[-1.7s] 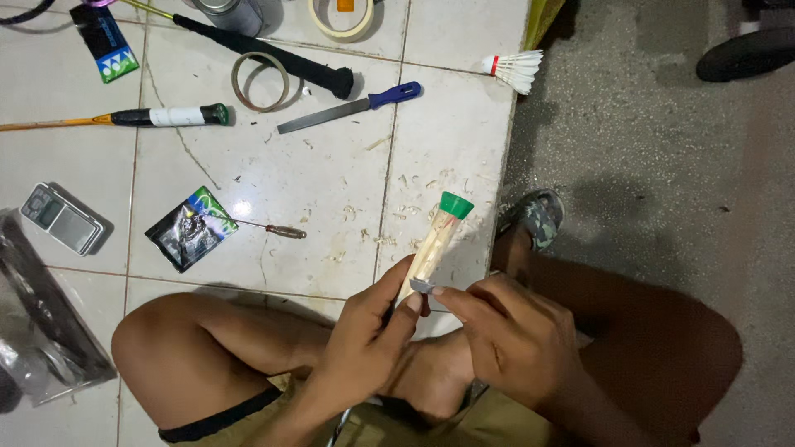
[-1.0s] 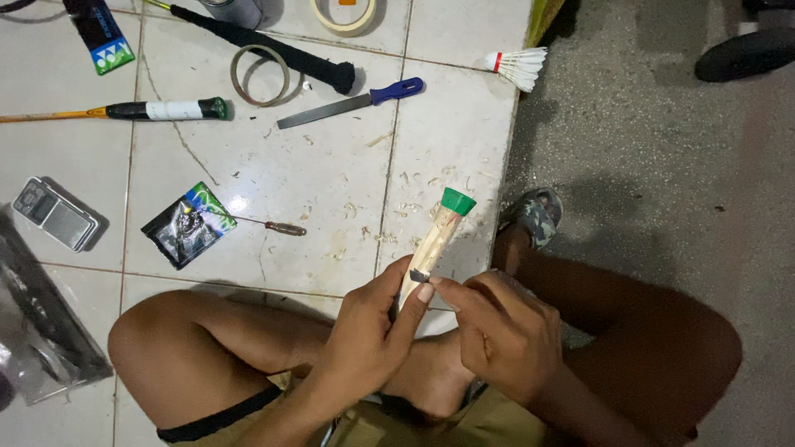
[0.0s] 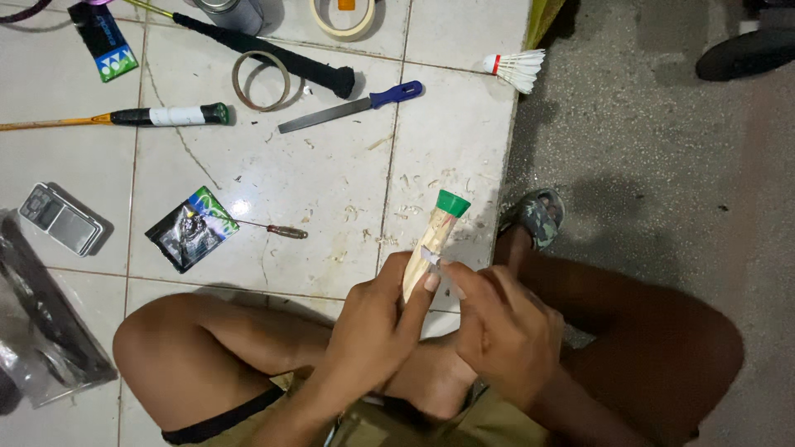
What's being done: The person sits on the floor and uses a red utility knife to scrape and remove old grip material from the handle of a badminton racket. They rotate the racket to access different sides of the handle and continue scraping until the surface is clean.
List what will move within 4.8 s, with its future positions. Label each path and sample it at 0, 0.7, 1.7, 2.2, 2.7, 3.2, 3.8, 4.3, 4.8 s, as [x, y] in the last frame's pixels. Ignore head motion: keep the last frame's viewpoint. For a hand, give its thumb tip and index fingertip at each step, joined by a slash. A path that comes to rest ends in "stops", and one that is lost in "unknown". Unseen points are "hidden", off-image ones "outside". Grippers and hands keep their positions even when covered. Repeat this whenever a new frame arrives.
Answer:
badminton racket with bare wooden handle and green cap: [425, 255] [424, 295] [405, 250] [406, 251] [412, 251] [413, 252] [420, 253] stops
red utility knife: [458, 273] [498, 280] [411, 350] [409, 340] [415, 329] [417, 329] [427, 318] [428, 322] [439, 310]
left hand: [429, 282]/[418, 286] [401, 367]/[428, 274] [379, 344]/[387, 297] [381, 338]/[387, 305] [382, 332]/[386, 313] [394, 332]/[385, 328] [407, 320]/[377, 329] [398, 322]/[408, 296] [412, 312]/[377, 332]
right hand: [480, 292]/[447, 268] [492, 282]/[483, 262] [412, 345]/[391, 337] [421, 338]/[391, 330] [423, 332]/[401, 321] [438, 332]/[403, 321] [437, 325]/[413, 309] [438, 326]/[416, 313] [449, 312]/[427, 302]

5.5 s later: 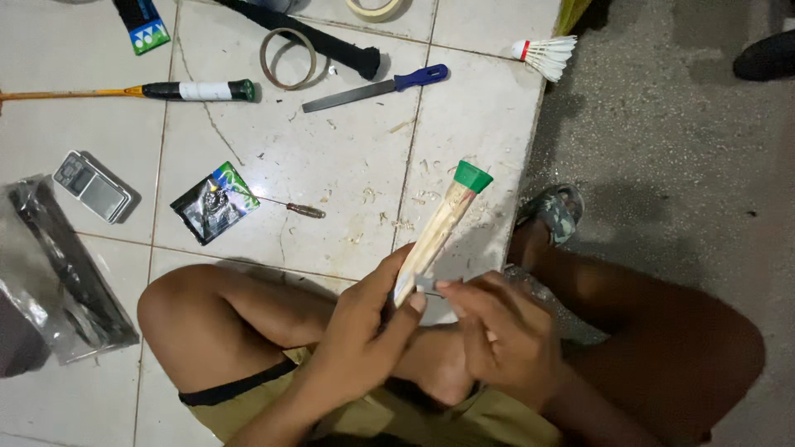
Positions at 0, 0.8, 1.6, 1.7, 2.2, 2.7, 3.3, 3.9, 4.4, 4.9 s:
red utility knife: [456, 297] [452, 286] [461, 281] [459, 282] [464, 275] [472, 267] [462, 277] [465, 268] [471, 269] [475, 264]
left hand: [419, 294]/[428, 247] [430, 288]/[414, 289] [428, 280]/[434, 253] [434, 282]/[439, 243] [436, 276]/[409, 282] [439, 267]/[410, 285] [435, 273]/[440, 247] [438, 266]/[407, 281] [446, 264]/[440, 233] [449, 260]/[410, 282]
right hand: [471, 301]/[442, 287] [460, 289]/[443, 275] [475, 285]/[448, 271] [470, 284]/[447, 271] [478, 279]/[452, 265] [482, 273]/[463, 255] [478, 280]/[449, 267] [484, 277]/[455, 255] [486, 272]/[460, 258] [491, 270]/[467, 252]

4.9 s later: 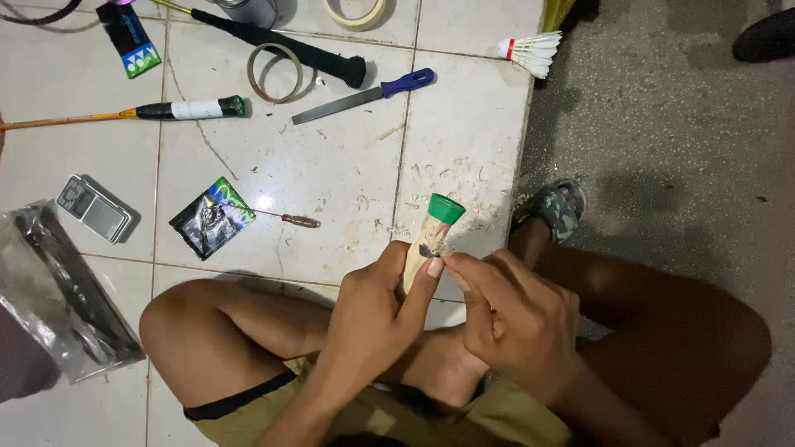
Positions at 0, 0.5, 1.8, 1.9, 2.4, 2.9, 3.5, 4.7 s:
red utility knife: [458, 269] [463, 268] [476, 256] [477, 256] [468, 273] [474, 263] [476, 263] [550, 232]
left hand: [435, 266]/[398, 290] [434, 268]/[437, 267] [457, 251]/[415, 277] [456, 251]/[412, 288] [446, 270]/[408, 292] [451, 258]/[415, 290] [452, 258]/[414, 290] [461, 276]/[455, 257]
right hand: [475, 276]/[451, 259] [482, 269]/[453, 255] [490, 265]/[470, 242] [496, 266]/[469, 242] [489, 279]/[457, 262] [489, 267]/[464, 248] [489, 268]/[465, 250] [551, 248]/[556, 212]

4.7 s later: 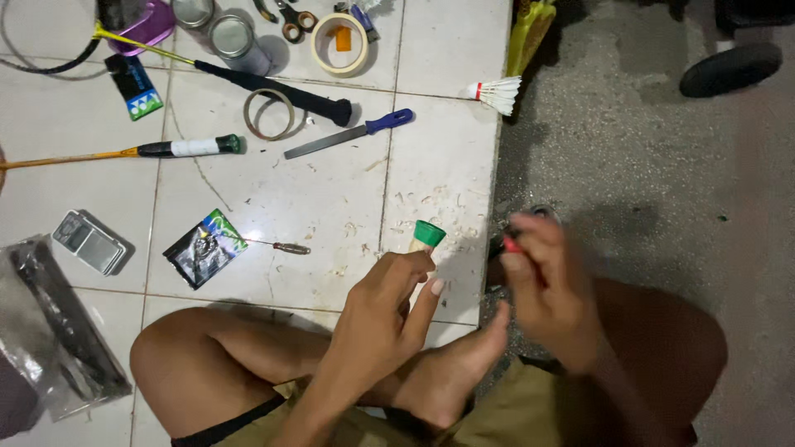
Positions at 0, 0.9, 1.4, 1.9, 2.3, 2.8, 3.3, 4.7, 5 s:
badminton racket with bare wooden handle and green cap: [410, 271] [416, 271] [411, 272] [432, 282] [427, 280] [436, 291] [435, 285] [411, 270] [413, 272]
red utility knife: [512, 246] [467, 268] [459, 266] [482, 271] [496, 259] [495, 259] [506, 245] [450, 279] [457, 275]
left hand: [435, 285]/[430, 269] [425, 285]/[416, 279] [424, 281]/[415, 277] [426, 283]/[411, 273] [448, 278]/[425, 282] [431, 242]/[433, 307] [440, 312]/[447, 267] [428, 276]/[413, 294] [437, 269]/[391, 307]
right hand: [513, 259]/[516, 229] [459, 271]/[454, 255] [452, 267]/[448, 253] [478, 279]/[467, 262] [480, 260]/[467, 235] [472, 257]/[459, 237] [481, 242]/[468, 216] [464, 296]/[440, 270] [469, 278]/[449, 263]

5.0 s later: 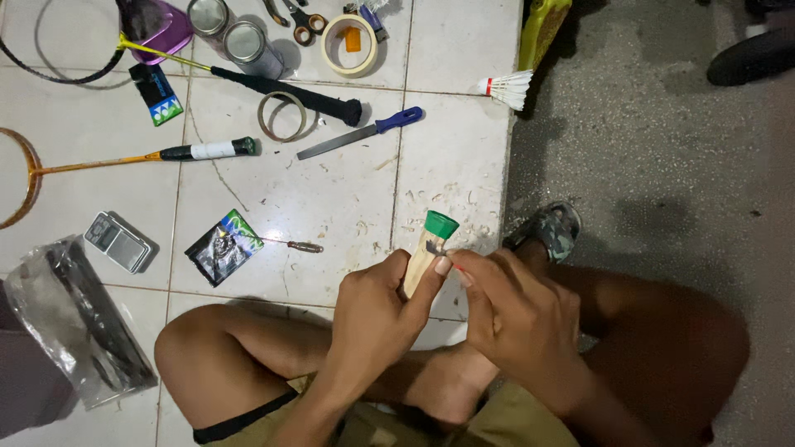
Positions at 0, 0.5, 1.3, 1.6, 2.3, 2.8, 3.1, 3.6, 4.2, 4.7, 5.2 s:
badminton racket with bare wooden handle and green cap: [419, 267] [417, 263] [420, 263] [422, 263] [425, 265] [425, 263] [423, 262] [421, 268] [426, 269] [425, 271] [440, 270]
red utility knife: [462, 269] [457, 275] [461, 272] [466, 264] [467, 270] [469, 264] [475, 263] [500, 257] [479, 258] [477, 259] [504, 238]
left hand: [442, 263]/[397, 301] [438, 271]/[434, 263] [444, 265]/[407, 281] [447, 259]/[408, 287] [450, 265]/[407, 294] [450, 255]/[412, 293] [451, 262]/[411, 286] [443, 279]/[431, 279] [443, 276]/[426, 242] [444, 276]/[427, 241] [454, 273]/[461, 250]
right hand: [474, 273]/[454, 258] [471, 283]/[445, 263] [474, 284]/[452, 264] [483, 277]/[462, 254] [485, 277]/[459, 260] [485, 269]/[461, 252] [480, 269]/[462, 248] [503, 263]/[493, 239] [475, 256]/[464, 243] [482, 256]/[466, 245] [480, 238]/[473, 214]

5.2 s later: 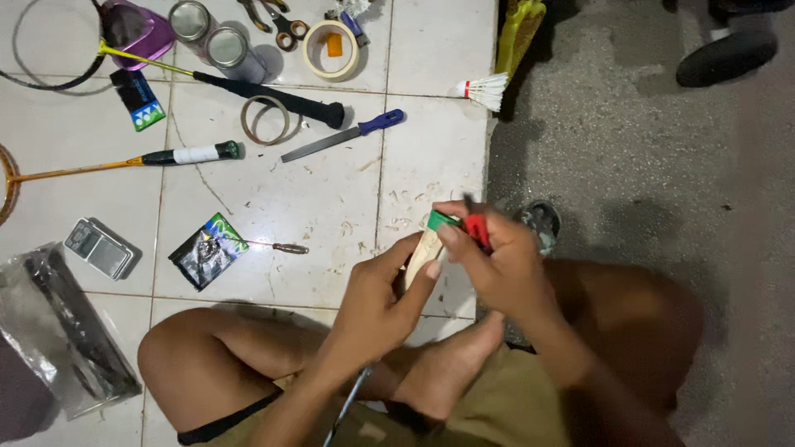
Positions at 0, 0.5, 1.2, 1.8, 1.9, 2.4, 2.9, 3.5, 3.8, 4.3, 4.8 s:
badminton racket with bare wooden handle and green cap: [419, 263] [417, 272] [371, 284] [279, 248] [281, 253] [307, 274] [340, 270] [354, 276] [359, 273] [356, 261] [344, 266]
red utility knife: [478, 231] [499, 210] [472, 274] [400, 271] [372, 264] [339, 233] [373, 232] [390, 231] [395, 229] [394, 234] [385, 250]
left hand: [431, 265]/[438, 244] [401, 335]/[407, 308] [316, 296]/[299, 260] [283, 281]/[300, 249] [280, 284]/[309, 260] [300, 308]/[333, 272] [339, 332]/[357, 269] [352, 359]/[363, 280] [364, 359]/[364, 279] [350, 300]/[367, 276] [341, 279]/[357, 300]
right hand: [455, 231]/[449, 210] [463, 202]/[463, 192] [447, 287]/[435, 269] [363, 267]/[366, 253] [335, 263]/[339, 245] [302, 234]/[305, 214] [335, 227]/[333, 209] [353, 223]/[354, 206] [361, 220]/[356, 205] [360, 227]/[359, 205] [353, 244]/[351, 219]

